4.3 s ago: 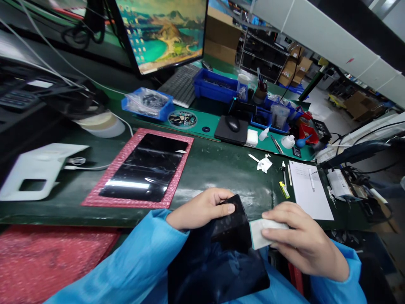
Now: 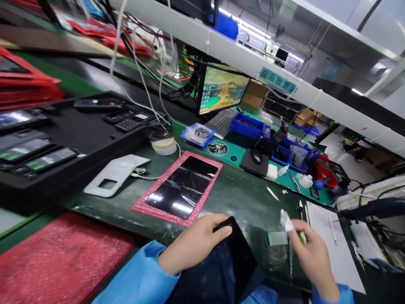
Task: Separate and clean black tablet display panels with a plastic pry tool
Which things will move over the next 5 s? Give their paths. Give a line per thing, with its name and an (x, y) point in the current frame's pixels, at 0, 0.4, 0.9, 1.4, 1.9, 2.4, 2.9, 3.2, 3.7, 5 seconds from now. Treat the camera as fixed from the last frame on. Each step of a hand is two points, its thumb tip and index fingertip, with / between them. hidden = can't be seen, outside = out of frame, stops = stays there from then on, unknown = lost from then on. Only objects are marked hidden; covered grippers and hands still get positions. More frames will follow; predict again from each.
black tablet display panel: (218, 269) (224, 270) (233, 243) (232, 262) (231, 288) (220, 284) (225, 285) (223, 288) (224, 282) (221, 269)
small white cleaning cloth: (286, 221) (259, 253) (249, 254) (253, 243) (257, 251) (265, 283) (321, 246) (288, 205) (282, 203) (282, 203)
left hand: (233, 229)/(234, 234) (244, 230)/(244, 236) (240, 235)/(240, 238) unknown
right hand: (289, 224)/(287, 227) (272, 261)/(254, 246) (248, 249)/(248, 255) (261, 251)/(249, 242) (266, 257)/(254, 249) (275, 290)/(259, 282) (327, 251)/(330, 253) (299, 220)/(299, 214) (283, 253)/(279, 261) outside/(245, 286)

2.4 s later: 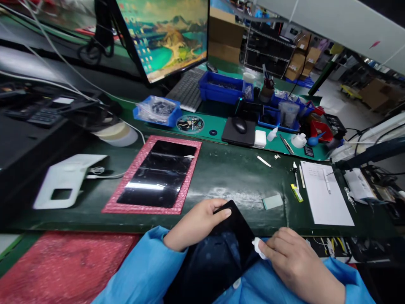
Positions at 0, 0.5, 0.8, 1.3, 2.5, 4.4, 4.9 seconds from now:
black tablet display panel: (214, 258) (216, 261) (214, 264) (215, 258) (210, 249) (211, 235) (242, 190)
small white cleaning cloth: (259, 247) (314, 205) (279, 170) (274, 169) stops
left hand: (236, 211)/(234, 217) (235, 213)/(232, 219) (231, 214)/(230, 218) (228, 209)/(227, 215) (226, 210)/(229, 209) (173, 245)/(191, 218) (230, 233)/(238, 204)
right hand: (270, 250)/(253, 247) (320, 209)/(324, 209) (292, 182)/(292, 176) (276, 217)/(273, 223) (246, 269)/(240, 254) unknown

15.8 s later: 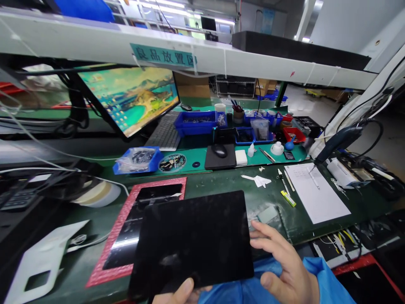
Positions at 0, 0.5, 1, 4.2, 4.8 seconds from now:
black tablet display panel: hidden hidden (217, 236) (202, 260) (210, 268)
right hand: (257, 297)/(250, 243) (258, 274)/(253, 232) (251, 271)/(237, 232) (224, 232)/(227, 228) (238, 243)/(240, 248)

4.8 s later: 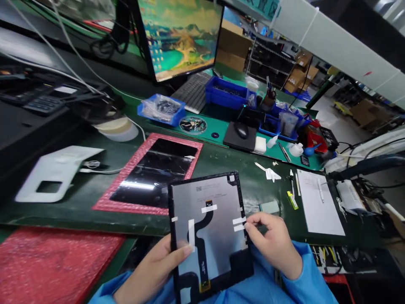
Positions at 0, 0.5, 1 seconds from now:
black tablet display panel: (210, 236) (213, 239) (178, 228)

